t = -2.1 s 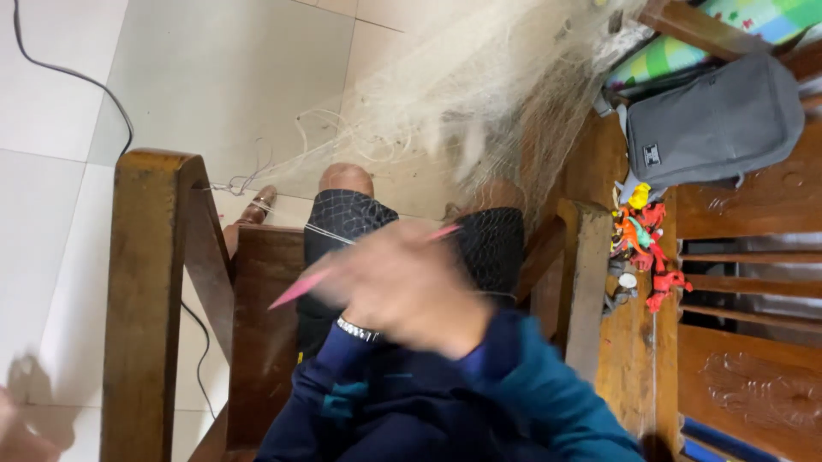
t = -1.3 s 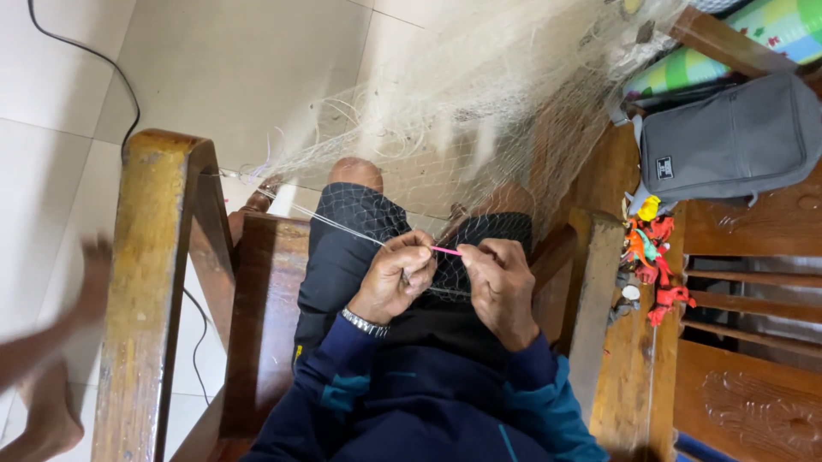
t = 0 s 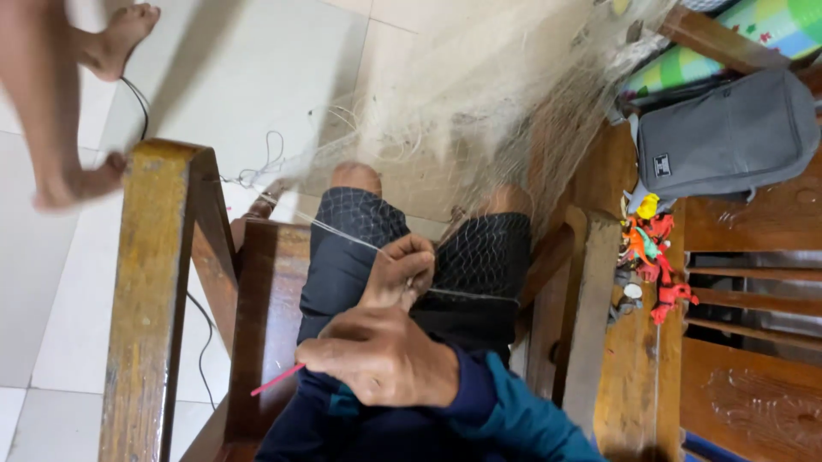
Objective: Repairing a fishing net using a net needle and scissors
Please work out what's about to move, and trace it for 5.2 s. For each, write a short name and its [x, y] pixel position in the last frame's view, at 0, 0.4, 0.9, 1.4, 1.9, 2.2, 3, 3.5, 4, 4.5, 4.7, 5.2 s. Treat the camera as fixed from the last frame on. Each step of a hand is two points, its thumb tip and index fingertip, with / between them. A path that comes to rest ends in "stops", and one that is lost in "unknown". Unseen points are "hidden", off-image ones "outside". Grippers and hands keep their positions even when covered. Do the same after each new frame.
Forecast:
pink net needle: [306, 364] [292, 326] [265, 303] [467, 251] [467, 250] [458, 251] [412, 258] [484, 134] [507, 199] [539, 267] [545, 254] [545, 264]
translucent white fishing net: [473, 131] [478, 132] [472, 130] [459, 123] [457, 122] [458, 123] [465, 127] [459, 125] [461, 124] [469, 126] stops
left hand: [426, 254]/[428, 258] [421, 256]/[419, 255] [414, 258]/[413, 259] [404, 245]/[406, 252] [406, 248]/[407, 257] [402, 248]/[405, 254] [407, 251]/[410, 252] [405, 247]/[412, 254] [394, 240]/[396, 244] [396, 236]/[396, 241] stops
right hand: [315, 347]/[302, 355] [294, 323]/[287, 313] [286, 304]/[259, 295] [475, 256]/[463, 246] [472, 254]/[468, 251] [465, 244]/[457, 244] [415, 255]/[404, 249] [481, 135]/[476, 128] [513, 192]/[505, 190] [548, 275]/[534, 269] [546, 260]/[538, 250] [533, 259]/[545, 270]

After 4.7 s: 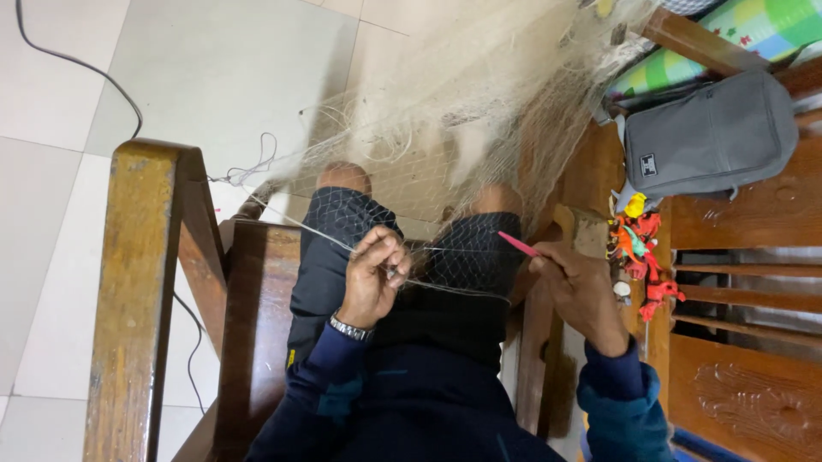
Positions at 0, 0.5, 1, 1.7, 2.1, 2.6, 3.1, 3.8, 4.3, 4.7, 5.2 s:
pink net needle: [537, 255] [537, 266] [725, 217] [475, 216] [443, 215] [440, 227] [420, 235] [402, 235] [340, 311] [261, 423] [206, 426]
translucent white fishing net: [462, 131] [466, 129] [459, 127] [445, 124] [440, 125] [443, 124] [448, 125] stops
left hand: [392, 239]/[392, 244] [393, 237]/[392, 243] [396, 241]/[392, 251] [375, 241]/[379, 244] [371, 249]/[380, 256] [400, 258]/[405, 235] [379, 247]/[389, 257] [384, 256]/[378, 248] [396, 259]/[393, 252] [404, 259]/[395, 254] [412, 259]/[421, 255]
right hand: [538, 261]/[530, 252] [525, 260]/[537, 271] [689, 229]/[707, 199] [499, 211]/[492, 214] [460, 206]/[461, 219] [462, 224]/[446, 225] [434, 228]/[410, 221] [402, 234]/[396, 232] [340, 293]/[339, 299] [269, 419]/[249, 428] [212, 422]/[193, 428]

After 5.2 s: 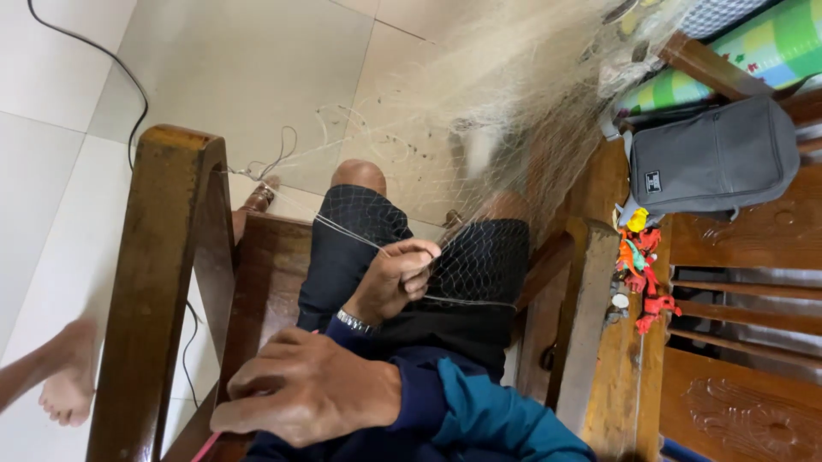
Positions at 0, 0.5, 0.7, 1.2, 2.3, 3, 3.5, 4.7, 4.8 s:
pink net needle: [231, 417] [198, 430] [183, 415] [177, 410] [467, 256] [465, 256] [432, 243] [246, 453] [218, 412]
translucent white fishing net: [475, 132] [477, 133] [478, 133] [482, 132] [480, 131] [486, 131] stops
left hand: [428, 259]/[437, 256] [428, 264]/[434, 255] [425, 260]/[434, 256] [435, 271]/[436, 261] [428, 258]/[432, 253] [429, 257]/[433, 253] [433, 257]/[433, 251] [438, 271]/[439, 262] [440, 272]/[440, 262]
right hand: [238, 413]/[217, 419] [198, 434]/[188, 435] [192, 401]/[165, 413] [187, 388]/[156, 411] [475, 259]/[467, 254] [465, 255]/[462, 248] [435, 250]/[430, 234] [261, 460]/[236, 449] [235, 425]/[218, 415]

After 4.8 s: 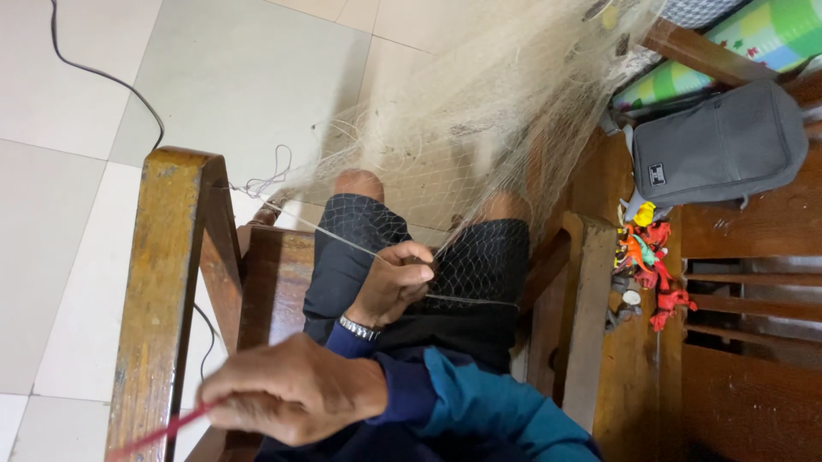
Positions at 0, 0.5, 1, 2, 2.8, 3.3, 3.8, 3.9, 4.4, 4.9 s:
pink net needle: [205, 409] [241, 380] [466, 252] [467, 246] [465, 249] [421, 245] [316, 365] [290, 418] [274, 437] [258, 455]
left hand: [432, 274]/[430, 264] [424, 259]/[425, 260] [423, 255]/[426, 252] [422, 251]/[426, 248] [422, 253]/[427, 248] [427, 253]/[425, 248] [427, 255]/[425, 258] [427, 257]/[427, 257] [418, 260]/[417, 263] [408, 258]/[406, 269]
right hand: [221, 421]/[206, 412] [293, 338]/[275, 340] [477, 252]/[473, 248] [472, 245]/[468, 239] [469, 249]/[465, 242] [436, 252]/[434, 234] [338, 346]/[326, 347] [311, 412]/[296, 405] outside/[248, 461] [266, 456]/[251, 443]

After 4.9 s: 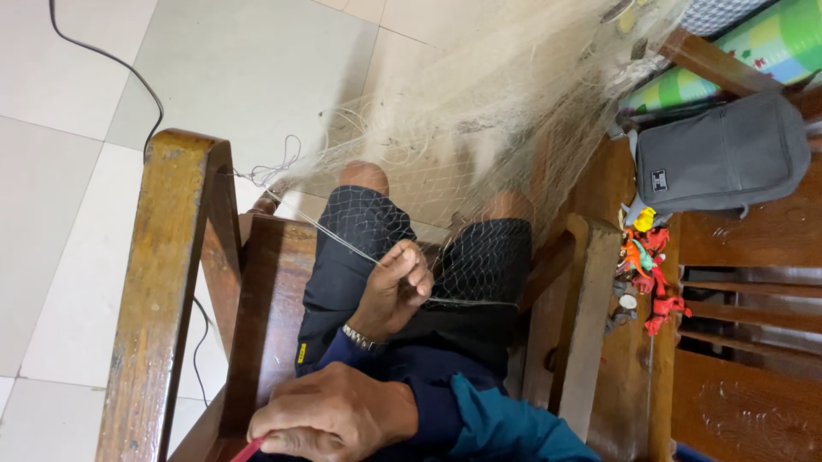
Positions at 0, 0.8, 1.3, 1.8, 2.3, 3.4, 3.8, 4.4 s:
pink net needle: [259, 444] [460, 301] [458, 252] [399, 274] [245, 399] [182, 425] [187, 436] [171, 411]
left hand: [413, 251]/[411, 262] [408, 255]/[409, 270] [406, 257]/[413, 267] [413, 266]/[419, 263] [415, 277]/[411, 278] [422, 270]/[425, 268] [417, 270]/[418, 265] [424, 279]/[421, 270]
right hand: [268, 445]/[253, 432] [468, 308]/[458, 305] [467, 243]/[464, 249] [405, 279]/[401, 273] [263, 369]/[253, 384] [198, 417]/[184, 413] [204, 428]/[184, 424] [193, 401]/[175, 399]

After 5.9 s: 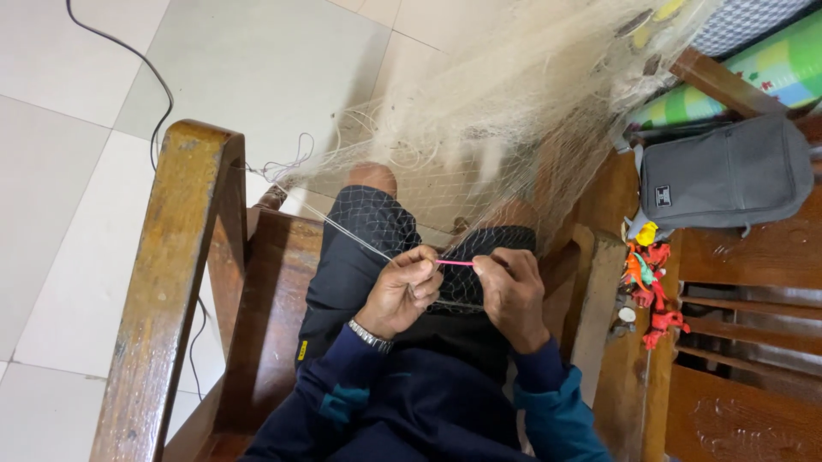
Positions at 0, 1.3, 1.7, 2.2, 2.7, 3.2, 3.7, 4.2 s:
pink net needle: [473, 264] [470, 231] [387, 308] [260, 428] [235, 349] [393, 334] [474, 261] [456, 262]
left hand: [430, 265]/[433, 261] [440, 264]/[436, 261] [439, 270]/[437, 272] [428, 270]/[425, 272] [428, 282]/[429, 267] [419, 262]/[412, 258] [413, 259]/[409, 252] [413, 259]/[410, 250]
right hand: [478, 263]/[475, 262] [438, 243]/[436, 247] outside [268, 444]/[235, 425] [245, 357]/[241, 351] [419, 343]/[399, 331] [483, 262]/[481, 266] [464, 257]/[456, 257]

